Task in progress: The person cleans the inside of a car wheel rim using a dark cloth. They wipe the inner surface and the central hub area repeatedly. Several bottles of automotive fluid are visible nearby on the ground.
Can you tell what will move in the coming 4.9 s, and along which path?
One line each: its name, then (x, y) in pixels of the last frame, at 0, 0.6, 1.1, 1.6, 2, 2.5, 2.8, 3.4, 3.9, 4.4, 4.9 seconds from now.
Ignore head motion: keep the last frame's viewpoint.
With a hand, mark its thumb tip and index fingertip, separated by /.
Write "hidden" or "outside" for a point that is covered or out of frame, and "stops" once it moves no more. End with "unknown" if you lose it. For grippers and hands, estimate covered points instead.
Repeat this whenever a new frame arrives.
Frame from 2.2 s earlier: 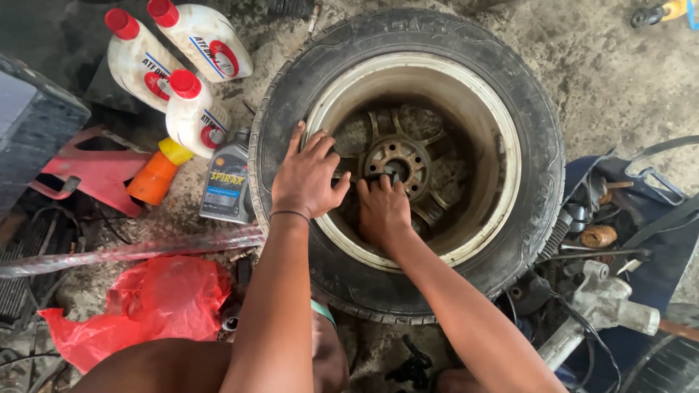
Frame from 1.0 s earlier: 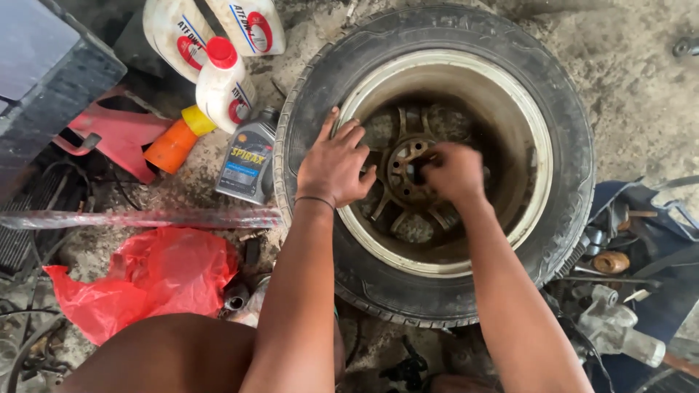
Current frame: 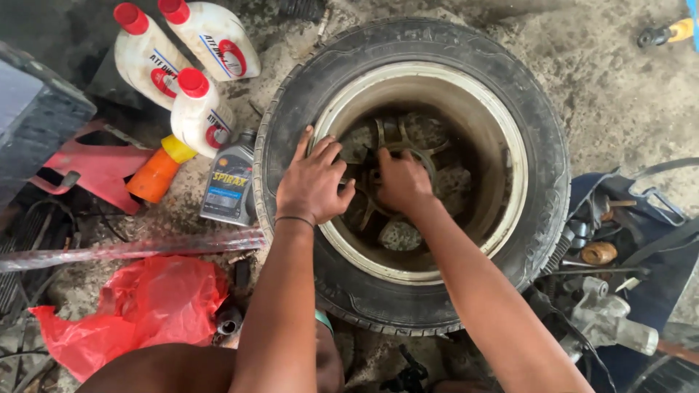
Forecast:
small dark cloth: (375, 175) (380, 158) (378, 160) (371, 157) (376, 160) (382, 158) (385, 157) (408, 160) (411, 163) (416, 161) (414, 155)
right hand: (383, 187)/(385, 154) (382, 190)/(378, 162) (376, 195)/(381, 157) (370, 181)/(374, 157) (379, 180)/(373, 162) (397, 172)/(389, 166) (411, 170)/(404, 159) (409, 187)/(406, 157) (398, 193)/(409, 152) (397, 188)/(415, 149) (393, 174)/(413, 144)

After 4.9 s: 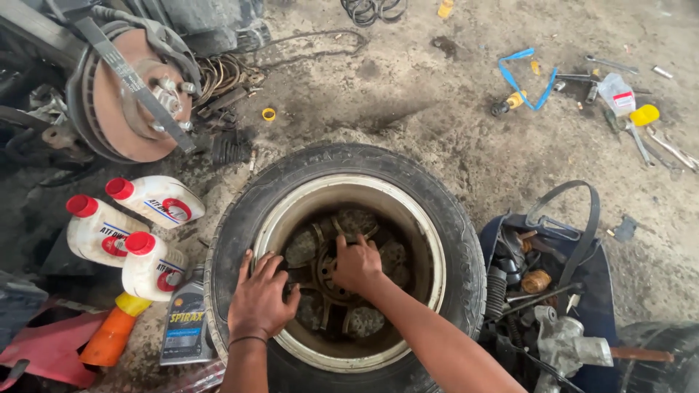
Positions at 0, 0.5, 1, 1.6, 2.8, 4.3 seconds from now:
small dark cloth: (345, 245) (350, 244) (346, 240) (341, 249) (360, 265) (354, 263)
right hand: (331, 267)/(342, 235) (343, 271)/(344, 234) (335, 271)/(345, 233) (347, 282)/(351, 245) (373, 275)/(368, 266) (367, 281)/(359, 254)

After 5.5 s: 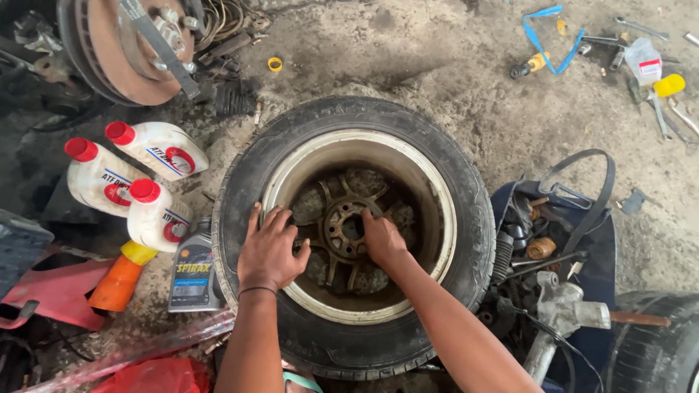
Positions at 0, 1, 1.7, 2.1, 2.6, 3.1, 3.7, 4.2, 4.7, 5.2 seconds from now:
small dark cloth: (366, 224) (373, 200) (381, 200) (379, 204) (379, 213) (375, 236) (350, 244) (358, 246) (341, 236) (357, 204)
right hand: (372, 237)/(367, 210) (388, 201)/(384, 192) (388, 198)/(383, 191) (382, 205)/(381, 209) (386, 212)/(390, 216) (384, 242)/(382, 243) (353, 252)/(352, 249) (365, 256)/(363, 249) (342, 241)/(342, 238) (362, 210)/(361, 201)

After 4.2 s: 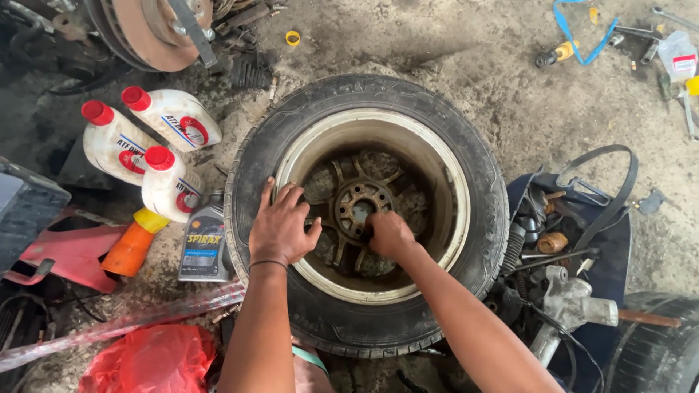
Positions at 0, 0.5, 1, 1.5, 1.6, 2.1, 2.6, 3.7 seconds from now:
small dark cloth: (368, 230) (351, 220) (369, 189) (344, 221) (344, 223) (328, 204) (338, 233) (366, 205)
left hand: (320, 221)/(304, 215) (320, 221)/(304, 214) (321, 221)/(304, 215) (320, 219)/(305, 214) (320, 219)/(305, 214) (316, 217)/(305, 214) (320, 219)/(306, 215) (360, 223)/(351, 230)
right hand: (375, 241)/(373, 234) (353, 225)/(352, 222) (373, 195)/(373, 186) (348, 232)/(350, 227) (345, 237)/(350, 232) (335, 213)/(336, 208) (346, 238)/(351, 243) (372, 209)/(368, 203)

